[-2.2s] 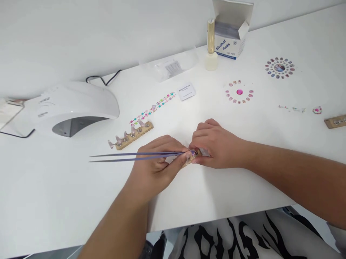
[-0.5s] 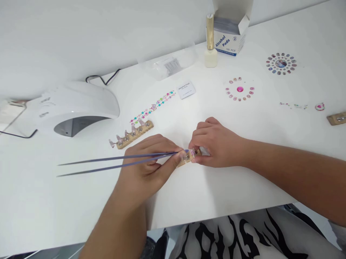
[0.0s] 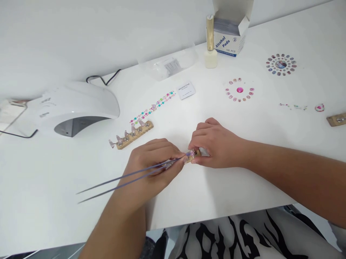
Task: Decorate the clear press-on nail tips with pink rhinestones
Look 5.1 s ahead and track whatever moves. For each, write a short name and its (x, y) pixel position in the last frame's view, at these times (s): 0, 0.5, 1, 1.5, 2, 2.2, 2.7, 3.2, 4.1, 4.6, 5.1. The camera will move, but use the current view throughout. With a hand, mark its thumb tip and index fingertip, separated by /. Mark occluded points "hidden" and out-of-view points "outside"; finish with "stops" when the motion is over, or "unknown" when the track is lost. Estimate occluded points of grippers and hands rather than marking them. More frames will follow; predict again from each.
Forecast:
purple tweezers: (136, 176) (134, 173) (131, 177) (134, 174) (134, 175) (134, 176) (136, 172) (135, 173) (135, 171) (135, 171) (101, 168)
left hand: (184, 159)/(184, 165) (184, 157)/(186, 164) (184, 158)/(186, 165) (185, 158)/(186, 166) (186, 158)/(188, 165) (187, 159)/(189, 166) (186, 157)/(189, 164) (187, 159)/(189, 167) (185, 156)/(186, 163) (184, 155)/(186, 162) (169, 149)/(171, 156)

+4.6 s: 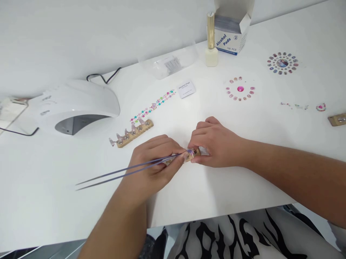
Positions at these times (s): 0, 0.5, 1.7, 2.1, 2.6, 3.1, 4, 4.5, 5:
purple tweezers: (135, 169) (101, 166) (86, 143) (91, 142) (96, 138) (97, 136) (100, 132) (99, 135) (100, 146)
clear sheet with pink rhinestone ring: (240, 89) (240, 89) (240, 89) (240, 89) (240, 89) (240, 89) (240, 89) (249, 143) (247, 168)
small round pink gem sticker: hidden (200, 135) (200, 135) (200, 135) (211, 124) (255, 136) (280, 103) (291, 87) (291, 87)
left hand: (183, 154)/(186, 160) (169, 148)/(171, 154) (148, 137)/(147, 143) (151, 136)/(151, 142) (152, 133)/(152, 139) (150, 133)/(150, 136) (150, 129)/(149, 132) (147, 131)/(147, 135) (155, 138)/(155, 140)
right hand: (192, 158)/(194, 154) (192, 162)/(191, 152) (210, 116)/(211, 128) (224, 106)/(230, 111) (220, 133)/(213, 126) (266, 145)/(253, 136) (272, 106)/(271, 83) (263, 169)/(252, 151) (280, 193)/(275, 180)

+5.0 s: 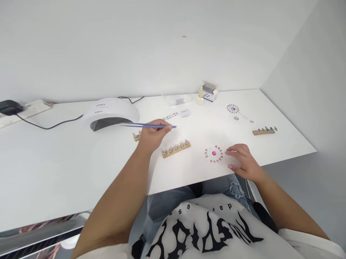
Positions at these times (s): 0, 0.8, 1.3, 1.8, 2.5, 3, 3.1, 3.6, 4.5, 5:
purple tweezers: (149, 126) (256, 170) (268, 131) (227, 117) (202, 124) (206, 123) (207, 125) (205, 136) stops
clear sheet with pink rhinestone ring: (214, 153) (216, 154) (209, 175) (185, 130) (184, 134) (185, 135) (185, 138) stops
left hand: (172, 127)/(170, 129) (235, 173)/(232, 176) (204, 182)/(212, 179) (178, 134)/(184, 133) (172, 129)/(170, 119) (178, 134)/(174, 134) (177, 135)/(175, 134) (179, 136)/(178, 137) (180, 135)/(184, 135) (180, 136)/(184, 134)
right hand: (229, 164)/(225, 154) (246, 162)/(243, 159) (269, 129)/(262, 130) (231, 110)/(216, 113) (203, 125)/(190, 125) (208, 125)/(196, 121) (207, 126)/(197, 124) (199, 142)/(194, 140) (198, 141)/(192, 139) (197, 138)/(193, 140)

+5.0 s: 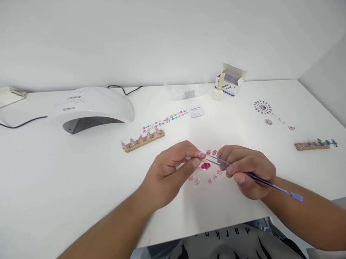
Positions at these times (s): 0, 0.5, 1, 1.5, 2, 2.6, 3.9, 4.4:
purple tweezers: (253, 177) (253, 168) (253, 166) (251, 164) (250, 164) (248, 161) (252, 165) (246, 150)
clear sheet with pink rhinestone ring: (206, 166) (205, 167) (205, 167) (205, 167) (205, 168) (205, 170) (202, 165) (185, 141)
left hand: (198, 161)/(206, 160) (198, 162)/(206, 161) (198, 162)/(208, 160) (197, 164)/(207, 161) (198, 163)/(209, 161) (198, 164)/(210, 162) (195, 155)/(199, 153) (164, 134)/(159, 116)
right hand: (236, 180)/(228, 182) (243, 173)/(233, 176) (245, 168)/(235, 175) (245, 163)/(234, 172) (248, 164)/(236, 175) (247, 159)/(235, 172) (254, 159)/(238, 172) (240, 140)/(236, 150)

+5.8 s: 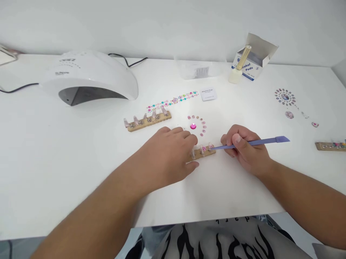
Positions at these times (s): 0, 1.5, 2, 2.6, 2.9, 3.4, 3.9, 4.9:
purple tweezers: (250, 144) (246, 143) (246, 143) (249, 138) (253, 132) (254, 128) (255, 124) (257, 121)
left hand: (194, 161)/(189, 155) (195, 158)/(192, 149) (194, 159)/(198, 155) (195, 160)/(200, 157) (194, 161)/(203, 156) (197, 157)/(208, 156) (199, 147)/(201, 155) (198, 144)/(202, 154)
right hand: (234, 134)/(233, 148) (227, 134)/(231, 148) (227, 134)/(231, 148) (231, 130)/(233, 144) (239, 120)/(237, 135) (242, 115)/(239, 131) (247, 108)/(243, 125) (254, 103)/(246, 120)

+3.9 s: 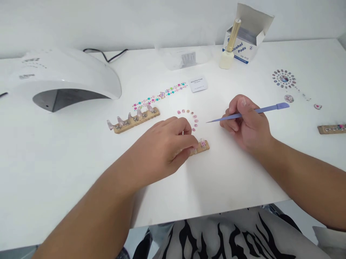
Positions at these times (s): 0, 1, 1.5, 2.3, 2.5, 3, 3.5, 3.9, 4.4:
purple tweezers: (248, 113) (251, 109) (251, 109) (251, 109) (251, 108) (250, 107) (250, 107) (248, 109) (242, 121)
clear sheet with pink rhinestone ring: (185, 120) (185, 120) (185, 120) (185, 120) (185, 120) (185, 120) (184, 120) (183, 119) (198, 117)
left hand: (189, 144)/(194, 152) (188, 141)/(195, 150) (191, 143)/(199, 151) (190, 144)/(195, 150) (188, 143)/(196, 150) (176, 127)/(169, 116) (186, 130)/(175, 121) (180, 126)/(176, 122) (187, 123)/(181, 121)
right hand: (238, 96)/(235, 115) (246, 89)/(239, 110) (247, 86)/(239, 109) (250, 84)/(239, 109) (251, 83)/(239, 109) (242, 91)/(236, 110) (243, 90)/(235, 109) (245, 92)/(235, 111) (237, 110)/(224, 125)

